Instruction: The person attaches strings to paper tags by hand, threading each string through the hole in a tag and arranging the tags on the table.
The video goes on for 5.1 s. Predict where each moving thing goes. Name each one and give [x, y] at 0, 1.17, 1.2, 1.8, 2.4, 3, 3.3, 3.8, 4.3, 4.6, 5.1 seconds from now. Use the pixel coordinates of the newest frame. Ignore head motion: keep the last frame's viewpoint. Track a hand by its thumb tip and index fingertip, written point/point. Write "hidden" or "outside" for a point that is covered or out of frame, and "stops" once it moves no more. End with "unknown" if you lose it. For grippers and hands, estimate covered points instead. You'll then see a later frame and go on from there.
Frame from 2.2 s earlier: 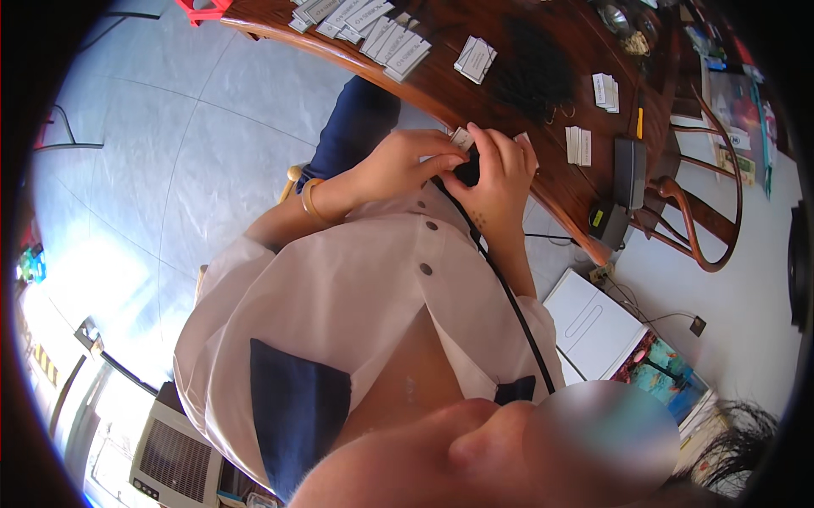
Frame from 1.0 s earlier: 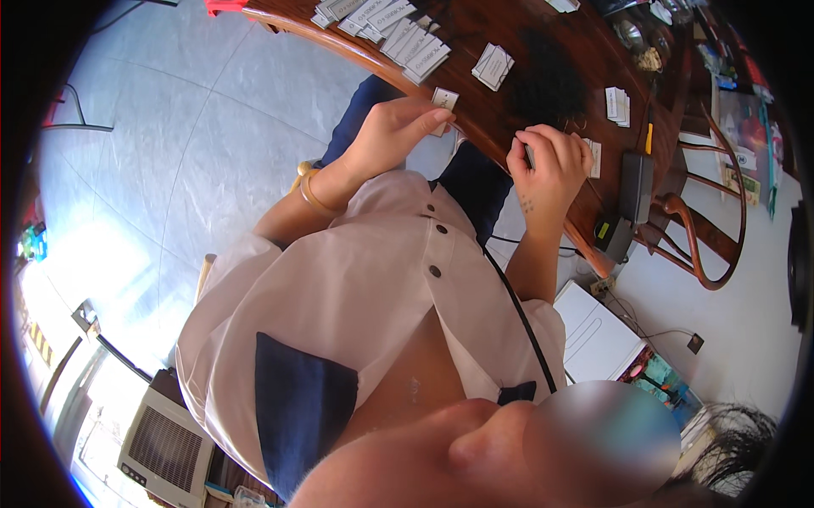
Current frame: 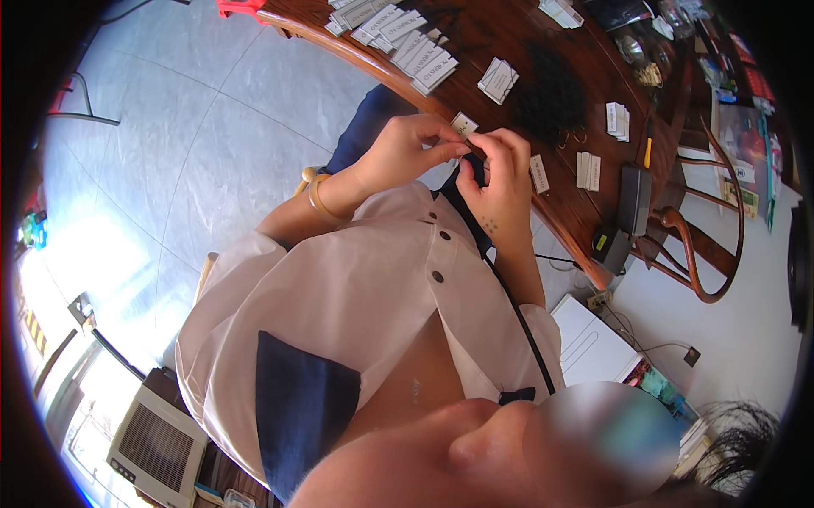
white paper tag set: [462, 131] [468, 134] [468, 134] [470, 135] [463, 146] [460, 149] [458, 147] [464, 150] [453, 158] stops
black string: hidden [484, 140] [484, 140] [479, 137] [484, 146] [465, 159] [473, 152] [486, 142] [477, 145] [463, 155] [463, 156]
left hand: [455, 148]/[457, 143] [466, 152]/[459, 117] [466, 151]/[460, 117] [456, 142]/[468, 131] [456, 142]/[457, 138] [462, 162]/[464, 137] [465, 162]/[469, 136] [467, 163]/[475, 147] [462, 150]/[469, 150] [461, 157]/[464, 155] [458, 163]/[461, 160]
right hand: [466, 166]/[477, 136] [481, 142]/[489, 144] [481, 142]/[489, 143] [477, 141]/[485, 140] [497, 147]/[500, 133] [481, 151]/[481, 142] [473, 152]/[468, 142] [485, 149]/[494, 135] [481, 154]/[494, 135] [475, 161]/[488, 136] [545, 162]/[564, 141]

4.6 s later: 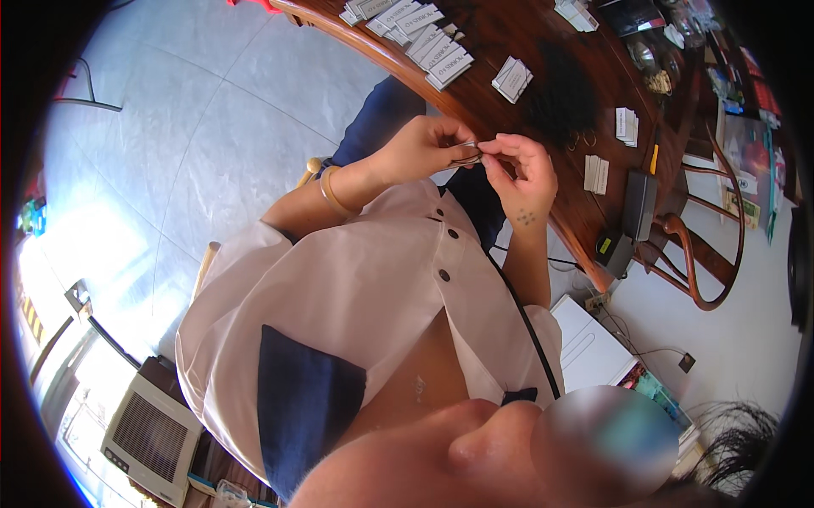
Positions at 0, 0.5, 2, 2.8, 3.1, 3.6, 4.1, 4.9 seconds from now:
white paper tag set: [466, 154] [465, 155] [474, 163] [473, 154] [477, 159] [449, 167] [464, 171] [458, 181]
black string: [474, 152] [475, 154] [508, 157] [501, 154] [521, 169] [507, 174] [478, 170] [488, 160]
left hand: [472, 154]/[475, 153] [469, 160]/[472, 157] [474, 169]/[480, 157] [472, 158]/[479, 145] [474, 166]/[482, 145] [472, 177]/[484, 172] [474, 162]/[479, 164] [478, 163]/[484, 164]
right hand: [486, 158]/[501, 135] [557, 164]/[577, 144] [495, 160]/[491, 156] [495, 158]/[492, 148] [495, 164]/[497, 157] [521, 169]/[525, 162] [477, 184]/[480, 177] [478, 173]/[495, 162]

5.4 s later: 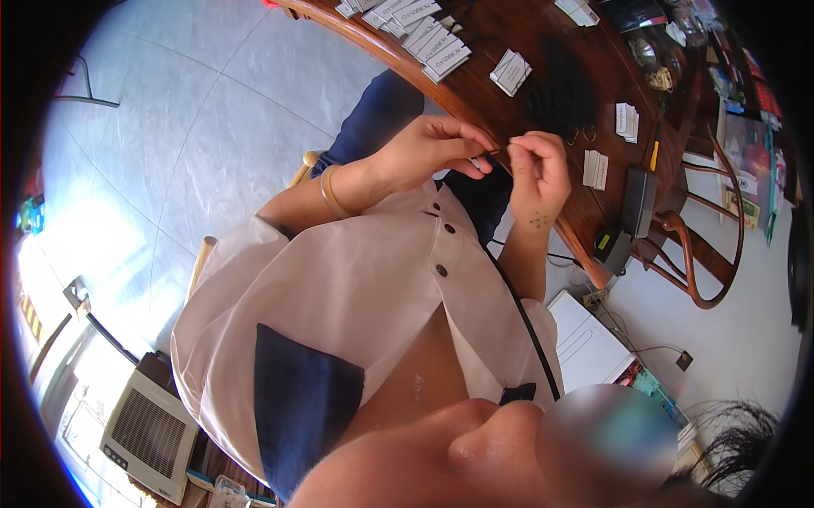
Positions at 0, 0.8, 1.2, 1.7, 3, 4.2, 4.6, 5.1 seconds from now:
white paper tag set: [473, 163] [466, 171] [469, 172] hidden [458, 69] stops
printed paper tag: hidden hidden hidden hidden [510, 72] [474, 120] [470, 117] [472, 126]
beige paper tag: [549, 165] [549, 165] [549, 165] [549, 165] [549, 165] [549, 165] [549, 165] [569, 176]
left hand: [478, 145]/[488, 148] [483, 154]/[489, 159] [483, 153]/[487, 163] [483, 156]/[491, 158] [467, 135]/[475, 129] [463, 101]/[487, 109] [462, 102]/[482, 103] [468, 115]/[484, 112]
right hand: [513, 144]/[518, 141] [499, 163]/[509, 138] [503, 153]/[505, 149] [499, 150]/[500, 148] [503, 104]/[521, 82] [481, 140]/[485, 130] [534, 191]/[558, 173] [559, 182]/[564, 177]

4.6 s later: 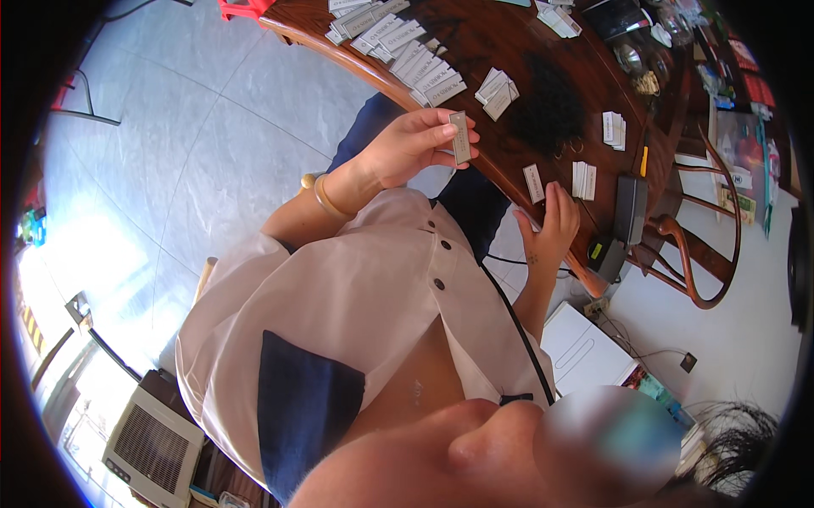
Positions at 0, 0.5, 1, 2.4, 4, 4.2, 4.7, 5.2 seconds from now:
printed paper tag: [459, 137] [461, 146] [470, 165] [469, 173] [468, 140] [464, 137] [468, 145] [471, 146]
beige paper tag: [533, 183] [549, 190] [477, 171] [476, 176] [474, 142] [469, 140] [468, 150] [474, 151]
black string: hidden hidden hidden hidden [504, 178] [500, 174] [472, 152] [479, 152]
left hand: [450, 124]/[470, 123] [456, 136]/[472, 132] [467, 155]/[478, 154] [459, 181]/[473, 168] [464, 158]/[465, 149] [459, 155]/[460, 149] [459, 156]/[463, 155] [461, 163]/[469, 156]
right hand: [525, 206]/[548, 188] [549, 196]/[554, 191] [486, 183]/[487, 173] [458, 196]/[477, 159] [509, 176]/[510, 173] [503, 179]/[505, 166] [479, 167]/[480, 155] [484, 157]/[486, 158]

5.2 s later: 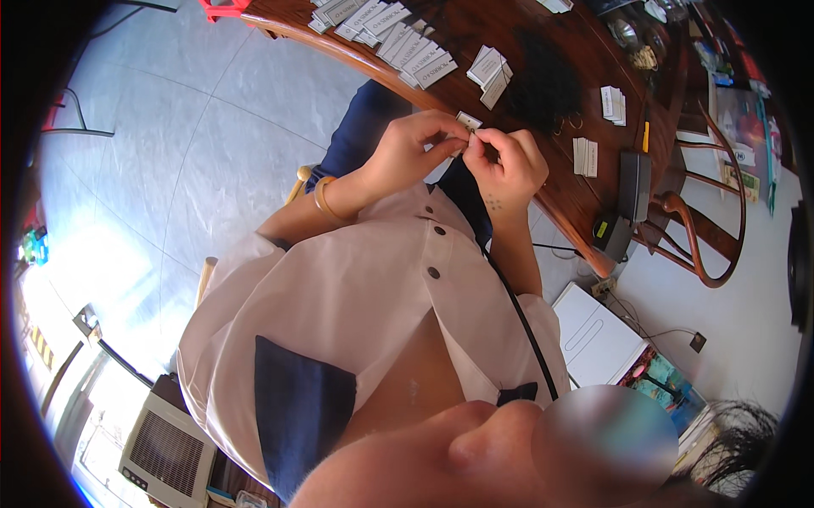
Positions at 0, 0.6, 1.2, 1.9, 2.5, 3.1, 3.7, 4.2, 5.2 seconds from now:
printed paper tag: [466, 126] [459, 131] [459, 131] [465, 149] [454, 136] [457, 143] [449, 152] [448, 155] [462, 149]
beige paper tag: [466, 128] [459, 134] [454, 144] [465, 151] [454, 138] [452, 160] [446, 165] [444, 167] [464, 159]
black string: [473, 131] [473, 131] [464, 133] [476, 143] [461, 145] [490, 135] [466, 148] [456, 145] [497, 141]
left hand: [456, 144]/[464, 136] [456, 142]/[456, 125] [449, 128]/[455, 120] [456, 159]/[461, 148] [455, 150]/[458, 130] [460, 148]/[468, 136] [459, 148]/[465, 150] [459, 152]/[462, 152] [461, 156]/[473, 139]
right hand: [479, 136]/[481, 137] [473, 135]/[479, 135] [461, 144]/[467, 140] [483, 137]/[482, 130] [475, 144]/[468, 134] [478, 137]/[486, 129] [474, 149]/[480, 134] [547, 146]/[559, 126] [514, 142]/[494, 127]

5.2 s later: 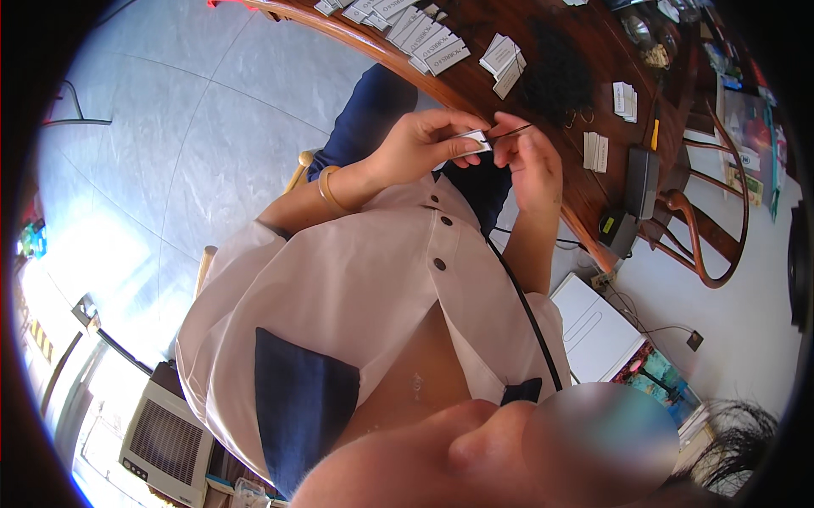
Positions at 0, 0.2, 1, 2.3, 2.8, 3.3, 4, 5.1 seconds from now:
printed paper tag: [473, 138] [473, 141] [455, 147] hidden [467, 154] hidden hidden hidden
black string: [509, 132] [511, 138] [501, 161] [482, 145] [493, 143] [501, 149] [488, 148] [509, 138]
left hand: [472, 146]/[485, 128] [473, 148]/[479, 136] [473, 164]/[494, 136] [470, 145]/[478, 147] [467, 138]/[485, 139] [479, 151]/[489, 150] [472, 150]/[482, 151] [479, 156]/[484, 157]
right hand: [527, 133]/[506, 117] [503, 135]/[494, 130] [481, 154]/[481, 146] [476, 153]/[489, 145] [503, 137]/[511, 131] [508, 138]/[516, 133] [497, 141]/[493, 136] [492, 144]/[494, 143]

